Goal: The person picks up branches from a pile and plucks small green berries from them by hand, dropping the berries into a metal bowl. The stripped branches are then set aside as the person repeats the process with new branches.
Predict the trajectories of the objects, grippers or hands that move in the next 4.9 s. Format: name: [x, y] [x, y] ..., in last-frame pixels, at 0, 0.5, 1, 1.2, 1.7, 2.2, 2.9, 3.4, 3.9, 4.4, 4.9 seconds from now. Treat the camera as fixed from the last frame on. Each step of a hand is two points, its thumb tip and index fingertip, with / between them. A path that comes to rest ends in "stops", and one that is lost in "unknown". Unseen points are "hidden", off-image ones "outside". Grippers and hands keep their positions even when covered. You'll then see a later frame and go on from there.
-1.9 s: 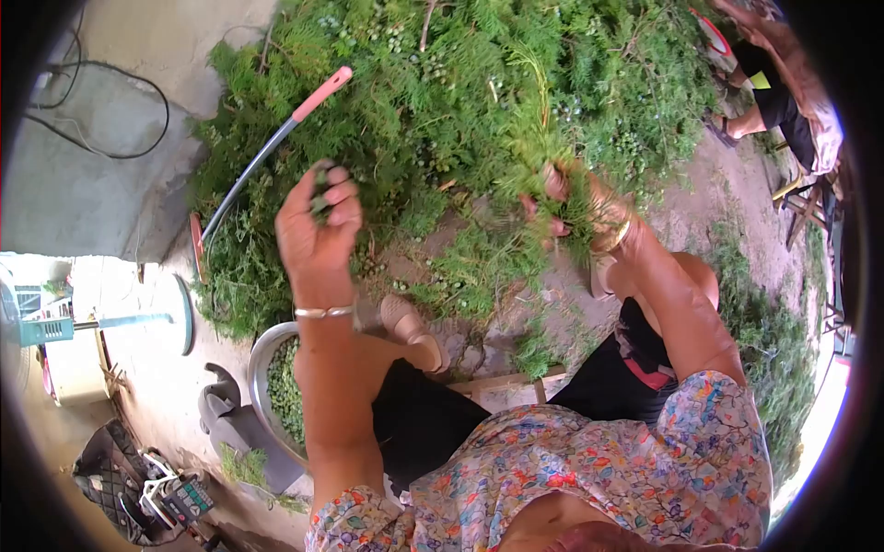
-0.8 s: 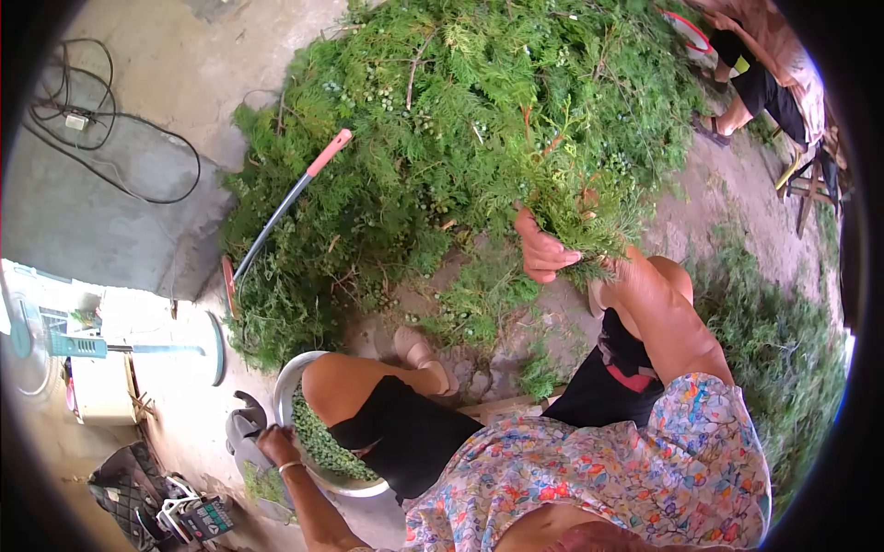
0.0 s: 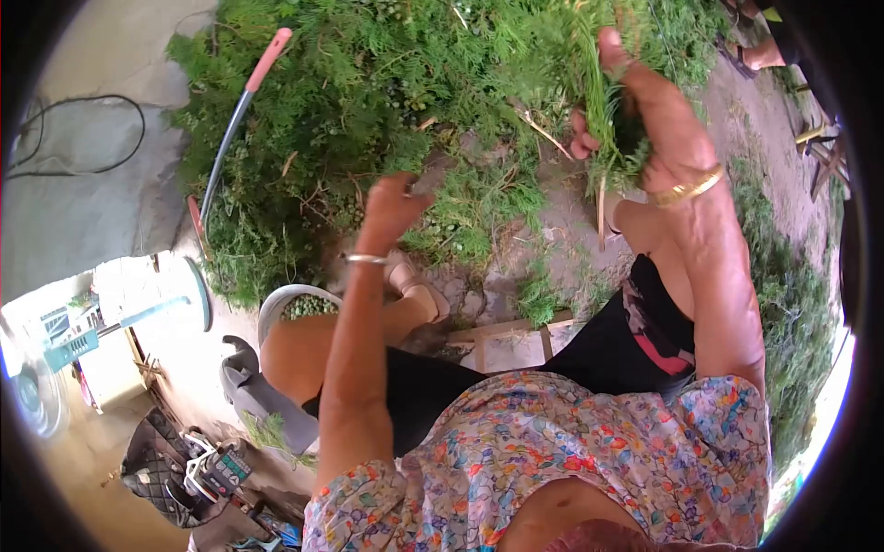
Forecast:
bunch of green cypress branches: [597, 90] [661, 93] [640, 80] [610, 57] [465, 51] [472, 43] [530, 100] [607, 107] [614, 138] [578, 121] [562, 120]
small clump of cypress sprigs: [477, 200] [477, 200] [483, 176] [432, 146] [390, 111] hidden hidden hidden hidden hidden hidden
left hand: [430, 200]/[414, 179] [513, 208]/[491, 174] [468, 194]/[464, 180] [437, 160]/[433, 148] [423, 136]/[400, 113] [447, 148]/[459, 97] [404, 175]/[402, 183] [490, 224]/[472, 185] [496, 233]/[490, 220] [451, 232]/[449, 226] [445, 216]/[440, 215]
right hand: [609, 34]/[584, 74] [664, 73]/[626, 78] [650, 77]/[629, 81] [612, 64]/[607, 88] [474, 105]/[493, 110] [454, 129]/[472, 127] [543, 39]/[532, 46] [655, 55]/[641, 45] [656, 101]/[656, 70] [616, 88]/[599, 55] [602, 96]/[583, 61]

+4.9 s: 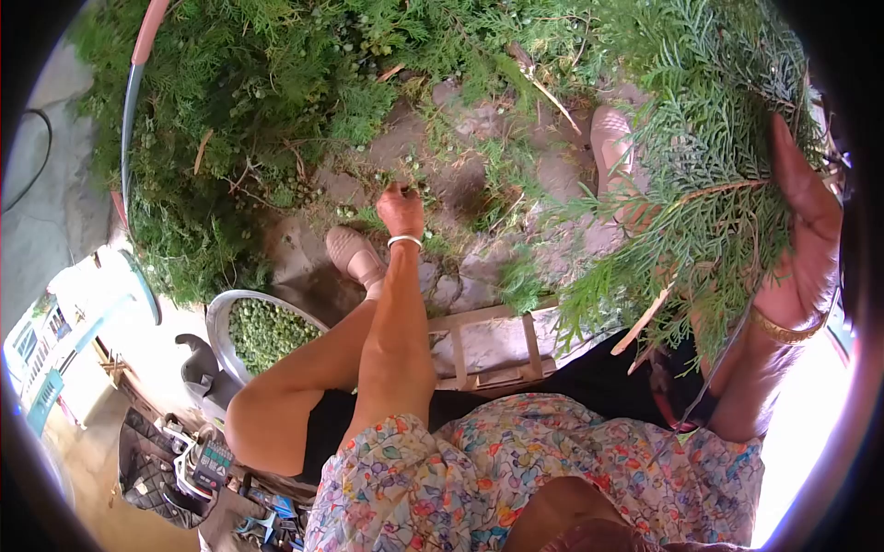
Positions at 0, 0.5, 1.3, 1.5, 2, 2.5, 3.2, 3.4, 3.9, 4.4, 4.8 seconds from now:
bunch of green cypress branches: [698, 190] [690, 192] [691, 194] [684, 191] [675, 194] [660, 183] [659, 189] [679, 213] [685, 183] hidden hidden
left hand: [413, 189]/[406, 188] [405, 168]/[404, 164] [396, 184]/[394, 183] [424, 185]/[417, 187] [374, 184]/[372, 187] [386, 185]/[383, 184] [373, 187]/[372, 178] [279, 264]/[270, 259] [275, 267]/[270, 263] [350, 208]/[335, 205] [345, 187]/[343, 181]
right hand: [778, 206]/[767, 123] [767, 190]/[767, 126] [770, 194]/[767, 150] [761, 196]/[757, 158] [753, 192]/[747, 144] [738, 196]/[733, 133] [770, 256]/[732, 112] [777, 245]/[759, 159] [796, 157]/[770, 116] unknown

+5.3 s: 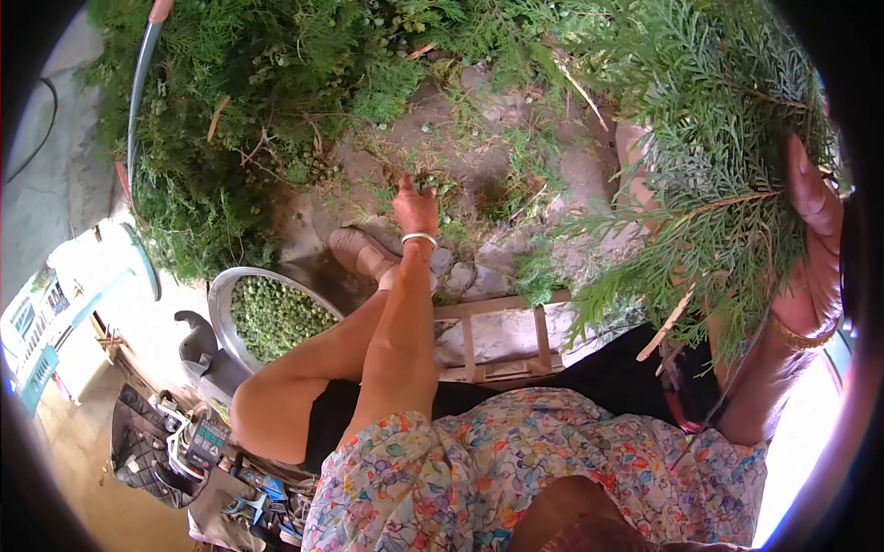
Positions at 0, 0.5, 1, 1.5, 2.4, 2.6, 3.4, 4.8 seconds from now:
bunch of green cypress branches: hidden hidden hidden hidden [716, 212] [713, 212] [763, 253] [719, 214]
left hand: [428, 188]/[413, 180] [409, 176]/[408, 171] [450, 182]/[432, 175] [451, 200]/[442, 185] [486, 176]/[469, 163] [485, 177]/[470, 165] [264, 351]/[256, 339] [444, 175]/[431, 177]

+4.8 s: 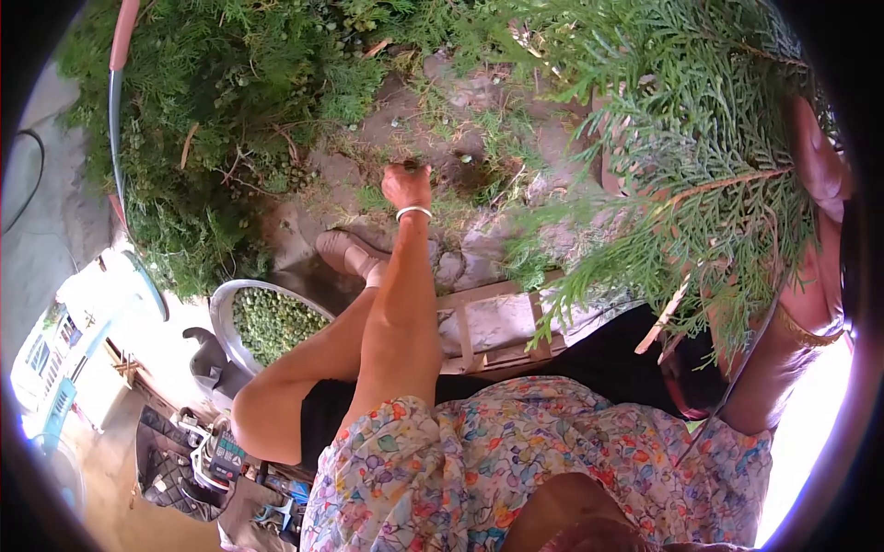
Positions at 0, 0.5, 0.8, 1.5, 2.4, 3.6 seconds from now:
bunch of green cypress branches: [691, 177] [691, 186] [694, 183] [748, 60] [773, 59] [780, 48]
left hand: [420, 167]/[407, 170] [393, 187]/[387, 188] [431, 179]/[420, 174] [470, 159]/[465, 157] [235, 324]/[235, 314] [227, 297]/[230, 281]
right hand: [788, 217]/[787, 183] [791, 222]/[789, 182] [785, 223]/[786, 184] [794, 158]/[744, 159] [787, 102]/[734, 84] [818, 144]/[724, 83]

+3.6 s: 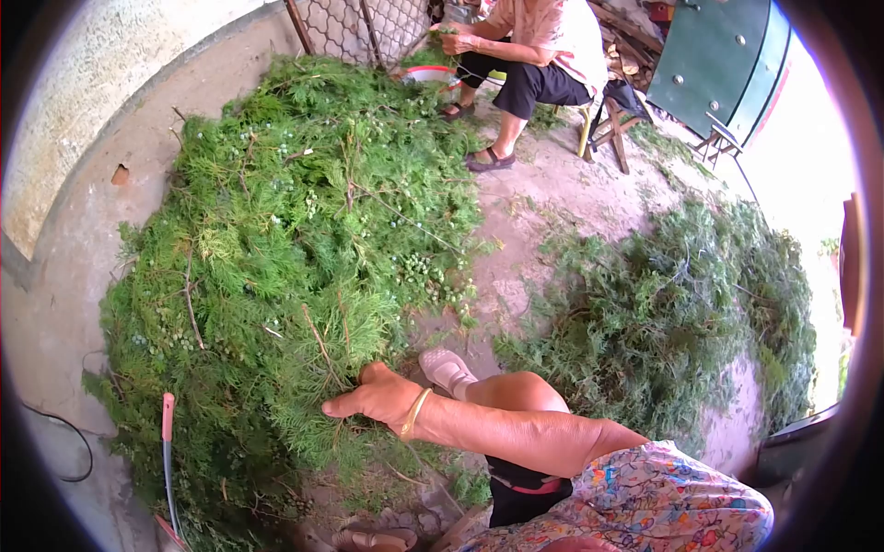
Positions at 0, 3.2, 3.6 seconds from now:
bunch of green cypress branches: [331, 366] [570, 354] [691, 302]
right hand: [325, 407]/[344, 392] [581, 397]/[589, 387] [687, 333]/[718, 307]

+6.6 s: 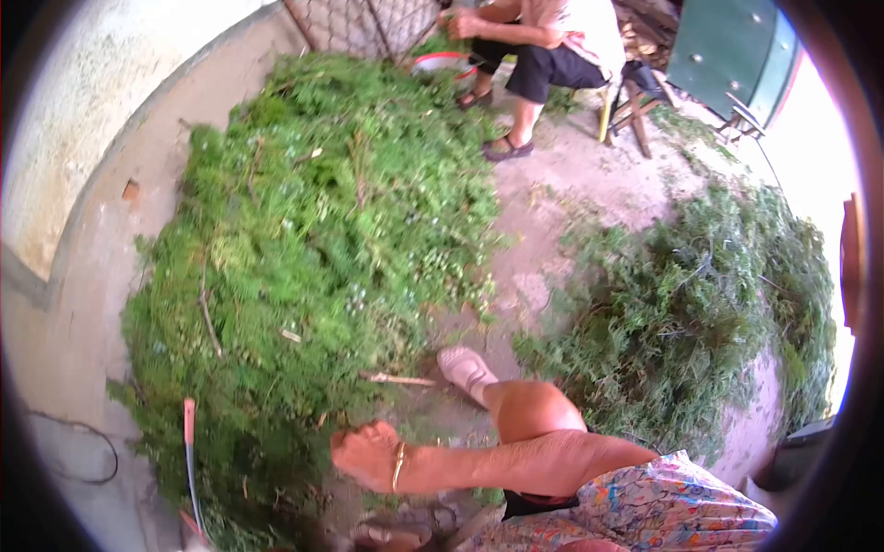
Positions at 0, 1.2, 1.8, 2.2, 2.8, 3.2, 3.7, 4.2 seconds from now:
forked cypress branch with berries: [204, 284] [203, 269] [285, 346] [312, 356] [233, 349] [240, 367] [264, 365] [275, 364]
left hand: outside [212, 321]/[219, 331] [340, 464]/[348, 470] [350, 451]/[355, 455] [275, 447]/[267, 432] [313, 442]/[300, 429] [346, 448]/[319, 429] [241, 441]/[251, 431]
right hand: [360, 462]/[349, 444] [363, 458]/[355, 447] [369, 465]/[358, 451] [357, 454]/[352, 442] [310, 437]/[317, 400] [285, 423]/[303, 389] [318, 365]/[313, 381] [307, 386]/[309, 405]

